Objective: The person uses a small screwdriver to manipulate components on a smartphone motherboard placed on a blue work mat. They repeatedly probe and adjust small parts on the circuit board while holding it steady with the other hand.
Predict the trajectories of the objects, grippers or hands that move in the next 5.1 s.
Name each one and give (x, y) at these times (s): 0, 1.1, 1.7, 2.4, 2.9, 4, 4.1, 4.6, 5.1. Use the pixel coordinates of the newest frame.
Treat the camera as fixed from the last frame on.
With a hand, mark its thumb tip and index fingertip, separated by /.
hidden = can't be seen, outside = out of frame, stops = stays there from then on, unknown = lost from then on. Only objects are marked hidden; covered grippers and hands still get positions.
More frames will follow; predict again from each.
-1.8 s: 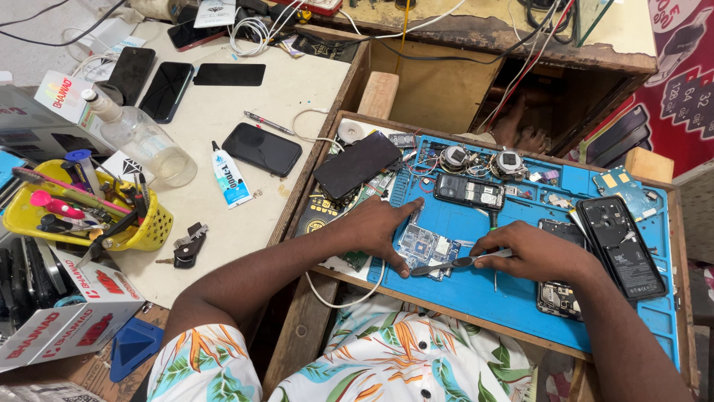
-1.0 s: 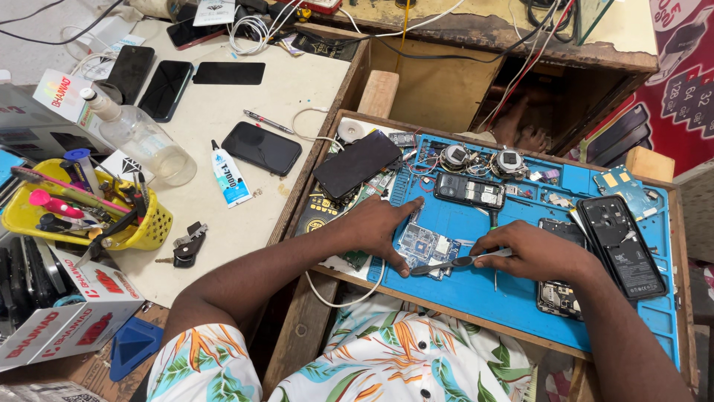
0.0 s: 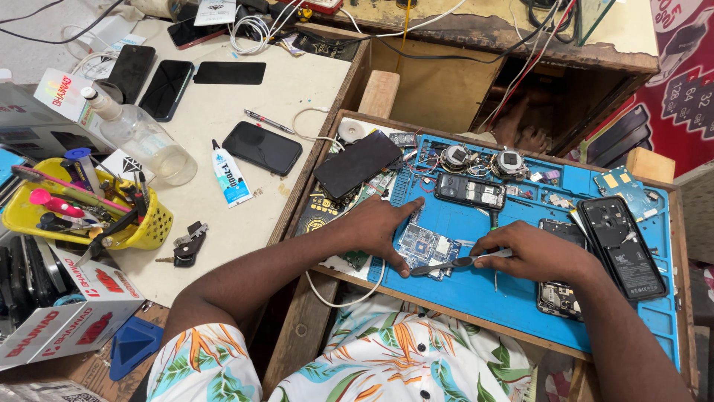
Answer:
slim dark gray brush-like tool: (461, 261) (461, 261) (457, 255) (455, 246) (453, 238) (446, 240) (453, 246) (455, 245) (444, 237)
right hand: (479, 266)/(469, 256) (479, 266)/(468, 256) (475, 258)/(460, 249) (472, 255)/(455, 244) (475, 247)/(454, 233) (470, 253)/(444, 236) (474, 256)/(455, 243) (476, 255)/(451, 240) (471, 251)/(447, 232)

